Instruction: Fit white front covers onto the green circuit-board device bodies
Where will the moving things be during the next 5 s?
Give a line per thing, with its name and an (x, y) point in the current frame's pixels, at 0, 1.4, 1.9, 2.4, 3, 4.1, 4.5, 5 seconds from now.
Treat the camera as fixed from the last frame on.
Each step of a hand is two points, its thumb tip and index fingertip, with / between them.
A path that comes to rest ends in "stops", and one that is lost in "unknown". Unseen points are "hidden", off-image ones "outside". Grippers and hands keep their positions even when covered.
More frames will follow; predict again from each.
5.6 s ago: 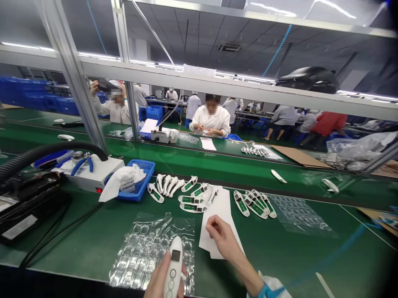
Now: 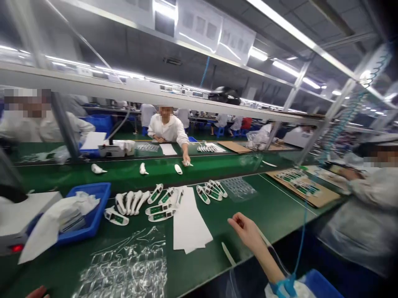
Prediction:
white wiping cloth: (57, 222) (57, 222) (57, 222) (57, 222) (52, 227) outside outside outside

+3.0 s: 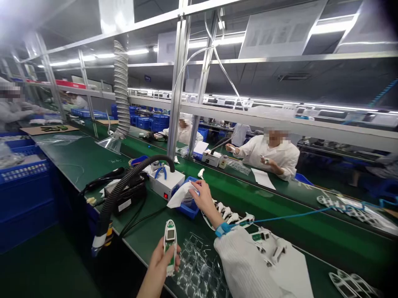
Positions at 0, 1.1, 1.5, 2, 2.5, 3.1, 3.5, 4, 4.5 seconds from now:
green circuit-board device body: (170, 247) (164, 267) (166, 263) (164, 260) (164, 268) (167, 270) (172, 277) (168, 272) (168, 274)
white wiping cloth: (182, 195) (168, 240) (180, 240) (190, 270) (196, 255) (179, 260) (187, 270) (196, 264) (187, 251)
left hand: (175, 239)/(177, 241) (170, 253)/(173, 247) (174, 262)/(176, 257) (172, 259)/(174, 265) (170, 265)/(172, 277) (176, 267)/(176, 273) (179, 272)/(178, 277) (175, 270)/(175, 277) (176, 271)/(176, 281)
right hand: (191, 190)/(190, 184) (170, 248)/(161, 249) (185, 258)/(173, 266) (186, 250)/(185, 263) (194, 240)/(189, 245) (189, 262)/(179, 267) (199, 273)/(189, 281) (197, 254)/(193, 264) (193, 235)/(190, 237)

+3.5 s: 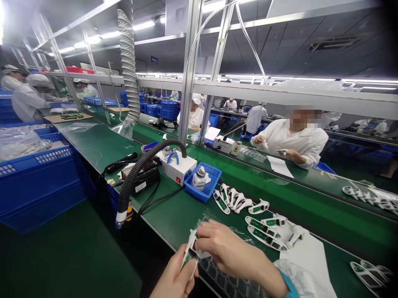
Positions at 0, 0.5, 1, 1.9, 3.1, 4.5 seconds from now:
green circuit-board device body: (190, 252) (186, 248) (186, 249) (191, 247) (187, 248) (185, 262)
white wiping cloth: (202, 247) (212, 243) (202, 230) (197, 244) (204, 224) (195, 259)
left hand: (197, 250)/(195, 252) (193, 247)/(192, 252) (194, 249)/(193, 256) (195, 252)/(192, 239) (193, 251)/(193, 246) (192, 270)/(193, 272)
right hand: (216, 251)/(207, 257) (215, 235)/(210, 243) (208, 217)/(205, 219) (199, 246)/(204, 245) (208, 226)/(210, 230) (199, 257)/(201, 255)

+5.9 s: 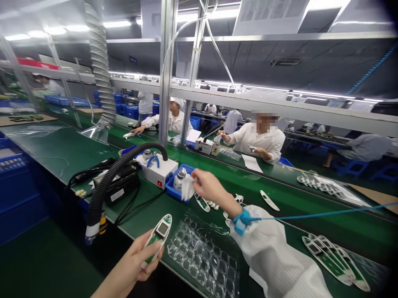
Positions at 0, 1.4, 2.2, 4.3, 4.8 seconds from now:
green circuit-board device body: (158, 238) (164, 232) (157, 213) hidden hidden
white wiping cloth: (188, 187) (181, 178) stops
white front cover: (269, 200) (249, 191) (236, 187) (311, 279) (311, 279)
green circuit-board device body: hidden hidden hidden (354, 224) (329, 213)
left hand: (164, 238)/(161, 245) (170, 225)/(172, 230) (160, 214)/(161, 214) unknown
right hand: (197, 183)/(192, 181) (249, 183)/(255, 191) (235, 187)/(239, 192) (332, 248)/(337, 261) (324, 215)/(328, 213)

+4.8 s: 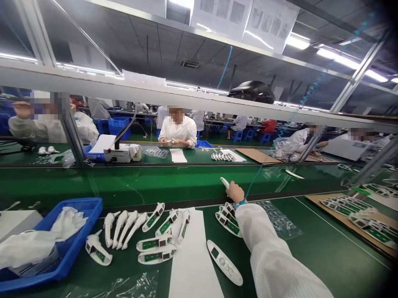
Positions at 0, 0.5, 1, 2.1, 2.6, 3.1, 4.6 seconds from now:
white wiping cloth: (40, 238) (40, 238) (40, 238) (40, 238) (40, 238) (30, 265) outside
green circuit-board device body: (226, 185) outside hidden hidden hidden hidden hidden
right hand: (225, 187)/(227, 184) outside outside (222, 254)/(224, 249) (32, 259)/(32, 257) outside/(2, 286) unknown

